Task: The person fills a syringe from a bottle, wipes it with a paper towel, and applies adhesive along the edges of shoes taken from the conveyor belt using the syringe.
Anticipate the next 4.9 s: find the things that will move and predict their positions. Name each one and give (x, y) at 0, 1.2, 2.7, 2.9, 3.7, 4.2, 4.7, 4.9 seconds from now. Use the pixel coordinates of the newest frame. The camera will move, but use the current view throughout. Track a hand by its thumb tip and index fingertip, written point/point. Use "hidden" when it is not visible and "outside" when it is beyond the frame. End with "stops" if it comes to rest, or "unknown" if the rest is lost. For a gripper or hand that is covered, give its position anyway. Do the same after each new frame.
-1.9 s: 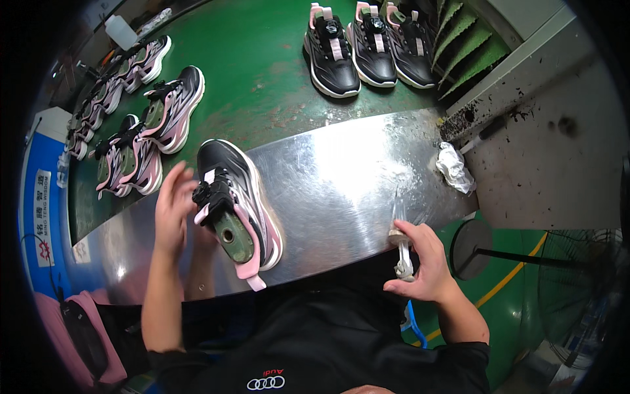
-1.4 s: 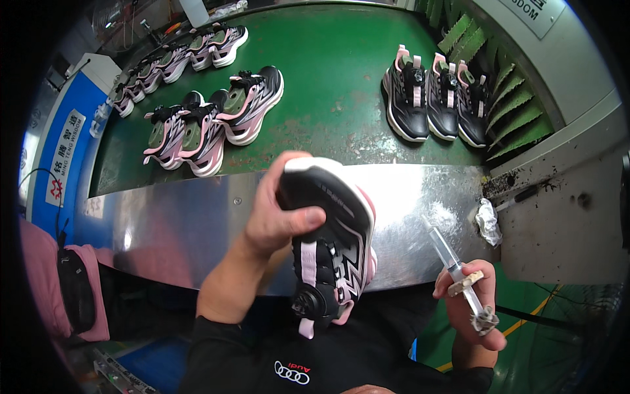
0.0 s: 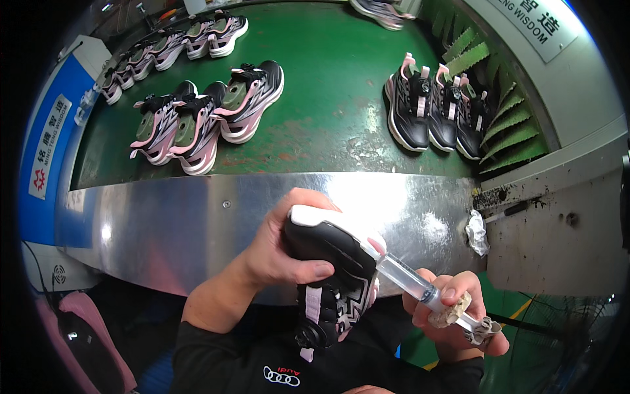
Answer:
glue syringe: (433, 298) (405, 319) (391, 325) (385, 319) (375, 326) (398, 349) (436, 371) (434, 370)
black and pink sneaker: (333, 271) (319, 247) (282, 251) (253, 254) (276, 281) (302, 274) (338, 273) (348, 272)
left hand: (329, 276)/(328, 210) (297, 197)/(317, 170) (247, 182)/(263, 179) (209, 202)/(221, 195) (253, 338)/(251, 298) (300, 344)/(313, 304) (363, 323)/(381, 308) (373, 312)/(389, 298)
right hand: (513, 349)/(444, 298) (458, 371)/(406, 318) (424, 374)/(394, 324) (409, 372)/(388, 318) (389, 385)/(379, 326) outside/(395, 349) outside/(435, 377) outside/(432, 378)

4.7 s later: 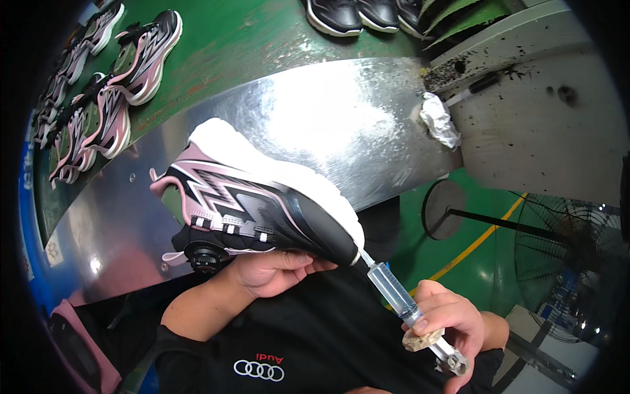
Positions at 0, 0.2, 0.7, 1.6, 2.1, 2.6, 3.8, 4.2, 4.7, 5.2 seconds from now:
glue syringe: (413, 315) (412, 312) (384, 293) (402, 201) (364, 192) (291, 129) (276, 133) (275, 131) (267, 135) (303, 124)
black and pink sneaker: (258, 202) (265, 197) (272, 179) (201, 212) (203, 184) (209, 185) (205, 187) stops
left hand: (306, 258)/(327, 234) (313, 242)/(330, 218) (325, 216)/(346, 192) (182, 283)/(198, 236) (142, 133)/(162, 114) (136, 129)/(162, 117) stops
right hand: outside/(411, 327) outside/(407, 328) (366, 351)/(371, 308) (378, 265)/(403, 194) (354, 281)/(367, 169) (272, 185)/(290, 102) (262, 189)/(267, 108) (262, 189)/(263, 107) (254, 189)/(257, 109) (288, 183)/(290, 102)

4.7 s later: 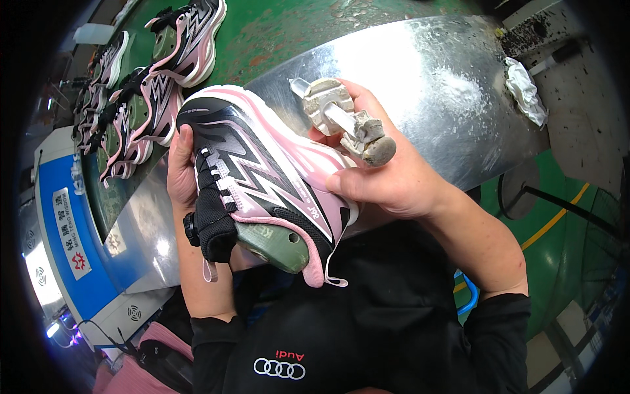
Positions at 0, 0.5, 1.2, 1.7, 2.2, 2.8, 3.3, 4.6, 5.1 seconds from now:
glue syringe: (338, 116) (381, 100) (461, 115) (460, 116) (462, 118) (482, 153) (505, 187) (415, 292) (441, 268)
black and pink sneaker: (266, 182) (270, 179) (294, 159) outside stops
black and pink sneaker: (190, 41) (190, 41) (190, 41) (190, 41) (200, 36) (274, 157) (286, 156) (267, 232) (267, 208)
left hand: (181, 124)/(209, 108) (180, 126)/(211, 109) (243, 246)/(264, 203) (211, 84)/(197, 72) (196, 54)/(174, 41) (213, 158)/(204, 133) (224, 106)/(231, 63) (267, 243)/(230, 148) (238, 219)/(223, 124)
right hand: (329, 184)/(320, 86) (370, 174)/(360, 74) (423, 187)/(470, 100) (423, 179)/(464, 104) (422, 180)/(465, 105) (466, 225)/(479, 136) (529, 297)/(493, 154) unknown

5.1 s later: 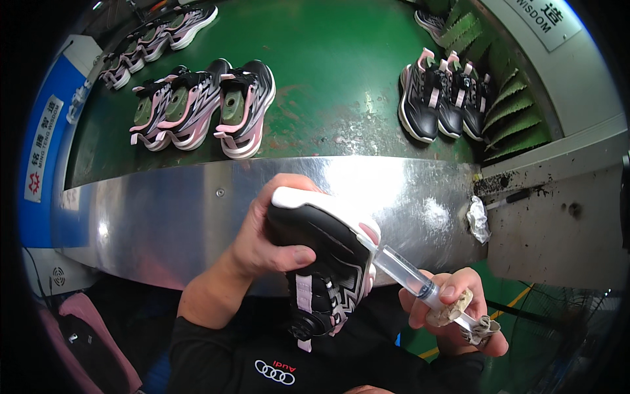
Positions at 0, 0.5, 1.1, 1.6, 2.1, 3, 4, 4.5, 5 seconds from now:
glue syringe: (433, 296) (418, 294) (404, 309) (401, 324) (397, 324) (381, 306) (384, 335) (427, 367) (436, 361)
black and pink sneaker: (325, 258) (320, 243) (313, 235) (309, 233) (302, 236) (245, 252) (282, 269) (319, 270) (351, 267)
left hand: (308, 259)/(312, 189) (288, 216)/(304, 172) (260, 181)/(294, 159) (257, 167)/(293, 160) (255, 158)/(280, 151) (187, 230)/(199, 220) (274, 344)/(281, 297) (339, 332)/(360, 307) (379, 306)/(392, 285)
right hand: (509, 350)/(446, 295) (479, 356)/(421, 293) (460, 366)/(406, 311) (454, 373)/(404, 325) (444, 372)/(401, 326) (409, 362)/(380, 308) (407, 393)/(382, 336) outside/(427, 372) outside/(434, 373)

